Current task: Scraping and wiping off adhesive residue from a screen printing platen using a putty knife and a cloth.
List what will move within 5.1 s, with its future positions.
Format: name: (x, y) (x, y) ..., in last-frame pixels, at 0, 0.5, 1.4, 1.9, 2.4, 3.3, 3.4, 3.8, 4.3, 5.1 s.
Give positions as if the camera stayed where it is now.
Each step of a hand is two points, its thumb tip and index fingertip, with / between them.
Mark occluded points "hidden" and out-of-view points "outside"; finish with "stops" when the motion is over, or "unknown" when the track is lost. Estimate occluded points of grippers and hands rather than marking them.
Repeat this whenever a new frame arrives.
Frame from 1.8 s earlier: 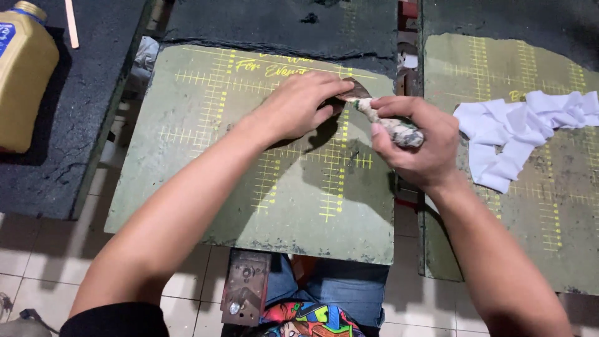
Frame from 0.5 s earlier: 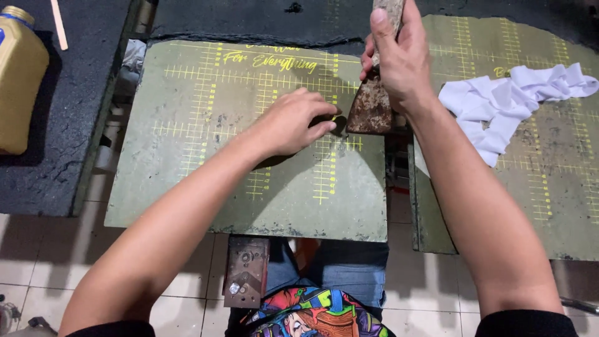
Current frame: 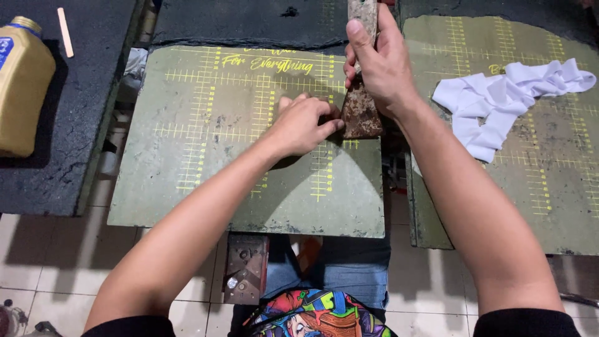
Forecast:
rusty putty knife with wrapped handle: (360, 70) (368, 60) (387, 65) (378, 37) (354, 83) (330, 57) (329, 58) (328, 69) (336, 72) (376, 52)
left hand: (346, 126)/(338, 131) (346, 112)/(338, 122) (333, 115)/(339, 118) (334, 143)/(343, 126) (339, 164)/(340, 137) (234, 107)/(229, 84) stops
right hand: (349, 22)/(350, 6) (359, 4)/outside (387, 7)/(379, 13) (346, 45)/(370, 15) (357, 109)/(361, 85) (342, 63)/(357, 76) (346, 63)/(359, 81) (338, 72)/(351, 91) (340, 92)/(349, 91) (385, 66)/(388, 57)

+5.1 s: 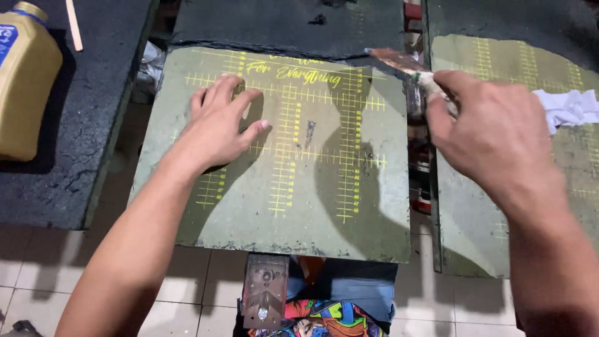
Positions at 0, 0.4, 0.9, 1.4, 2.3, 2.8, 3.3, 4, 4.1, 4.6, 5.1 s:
rusty putty knife with wrapped handle: (420, 79) (372, 79) (372, 80) (369, 98) (404, 90) (353, 79) (370, 74) (327, 77) (330, 78) (333, 103) (303, 94)
left hand: (265, 123)/(258, 95) (262, 123)/(256, 93) (263, 124)/(257, 92) (265, 128)/(258, 97) (270, 127)/(266, 94) (268, 125)/(263, 93) (268, 128)/(265, 98) (268, 128)/(263, 94) (267, 126)/(263, 94) (285, 125)/(293, 75) (288, 90)/(296, 79)
right hand: (432, 95)/(430, 83) (391, 88)/(399, 104) (384, 87)/(393, 101) (372, 118)/(378, 113) (412, 100)/(416, 89) (369, 85)/(379, 116) (382, 86)/(389, 77) (340, 87)/(353, 106) (338, 79)/(356, 96) (344, 148)/(350, 119) (298, 130)/(303, 100)

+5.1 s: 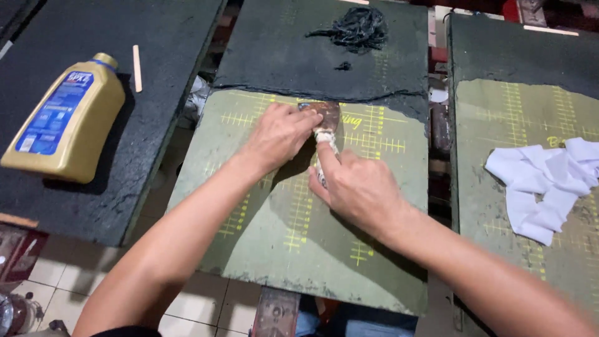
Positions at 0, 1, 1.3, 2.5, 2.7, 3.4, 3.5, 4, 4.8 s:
rusty putty knife with wrapped handle: (325, 137) (340, 133) (339, 132) (293, 127) (291, 135) (273, 122) (274, 124) (293, 127) (286, 133)
left hand: (312, 130)/(320, 121) (328, 125)/(339, 117) (327, 121)/(340, 114) (283, 117)/(297, 108) (281, 122)/(293, 114) (263, 112)/(279, 106) (263, 112)/(279, 103) (282, 119)/(294, 112) (273, 118)/(283, 111)
right hand: (316, 172)/(323, 144) (323, 158)/(334, 144) (320, 166)/(328, 146) (276, 166)/(281, 144) (274, 169)/(282, 147) (249, 151)/(260, 132) (252, 158)/(258, 136) (268, 155)/(281, 137) (274, 174)/(270, 152)

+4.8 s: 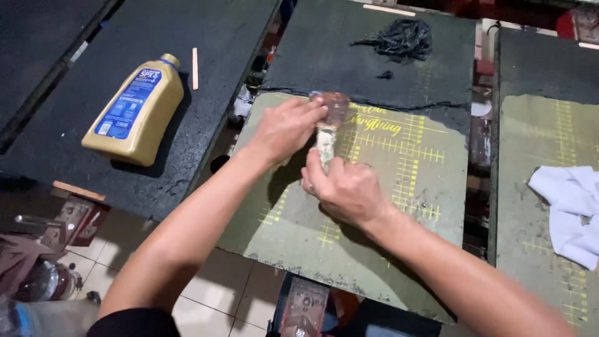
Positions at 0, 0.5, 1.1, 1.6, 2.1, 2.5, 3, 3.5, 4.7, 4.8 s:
rusty putty knife with wrapped handle: (326, 134) (301, 128) (303, 126) (277, 120) (280, 121) (272, 124) (268, 113) (264, 119) (258, 119) (258, 120)
left hand: (313, 120)/(323, 114) (291, 115)/(299, 108) (294, 120)/(303, 109) (276, 119)/(284, 98) (272, 112)/(287, 99) (263, 114)/(277, 105) (260, 112)/(274, 97) (254, 109)/(265, 94) (250, 108)/(262, 100) (251, 108)/(261, 97)
right hand: (313, 171)/(312, 150) (277, 151)/(286, 131) (286, 160)/(290, 139) (245, 140)/(261, 124) (258, 147)/(261, 126) (253, 150)/(257, 134) (244, 132)/(247, 109) (246, 150)/(251, 131) (237, 143)/(249, 138) (234, 143)/(245, 136)

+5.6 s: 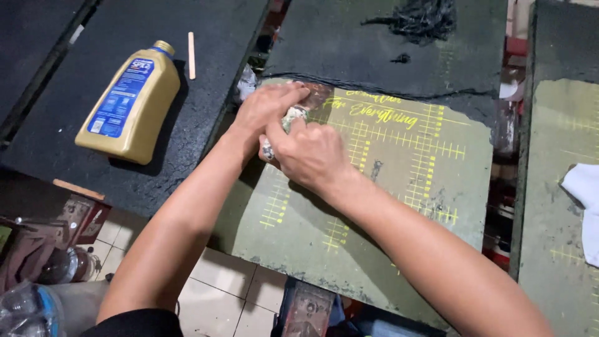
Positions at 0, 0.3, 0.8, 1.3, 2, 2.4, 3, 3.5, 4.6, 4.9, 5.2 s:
rusty putty knife with wrapped handle: (297, 114) (299, 117) (327, 136) (335, 122) (361, 142) (366, 129) (381, 148) (409, 172) (441, 172) (439, 171) (444, 162)
left hand: (292, 108)/(307, 94) (294, 101)/(309, 87) (316, 117)/(335, 107) (323, 112)/(341, 97) (347, 117)/(365, 112) (352, 112)/(369, 101) (354, 119)/(365, 90) (371, 94)/(373, 77) (462, 112)/(465, 99) (460, 98)/(451, 85) (426, 89)/(448, 84)
right hand: (283, 136)/(275, 119) (287, 150)/(275, 130) (301, 167)/(306, 142) (319, 139)/(315, 121) (338, 174)/(347, 155) (343, 156)/(350, 146) (362, 187)/(368, 162) (396, 210)/(406, 178) (455, 210)/(458, 174) (451, 208)/(456, 173) (462, 194)/(459, 160)

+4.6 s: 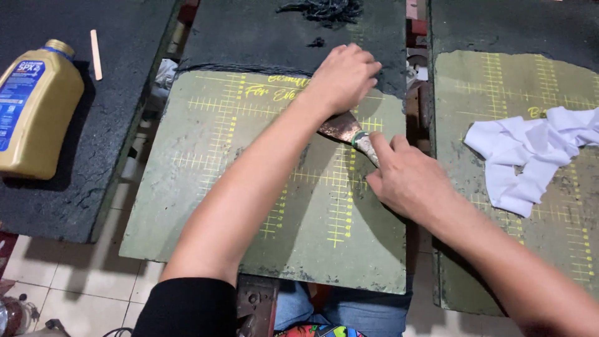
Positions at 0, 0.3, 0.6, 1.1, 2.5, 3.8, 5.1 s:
rusty putty knife with wrapped handle: (359, 139) (359, 139) (360, 129) (387, 123) (351, 107) (339, 95) (316, 102)
left hand: (374, 83)/(376, 71) (372, 70)/(362, 59) (340, 65)/(359, 58) (342, 76)/(341, 65) (295, 81)/(308, 54) (275, 120)/(272, 74) (273, 116)/(270, 74)
right hand: (375, 173)/(375, 140) (372, 172)/(373, 139) (377, 155)/(373, 125) (401, 153)/(399, 130) (358, 129)/(367, 116) (346, 114)/(360, 123) (322, 122)/(334, 132)

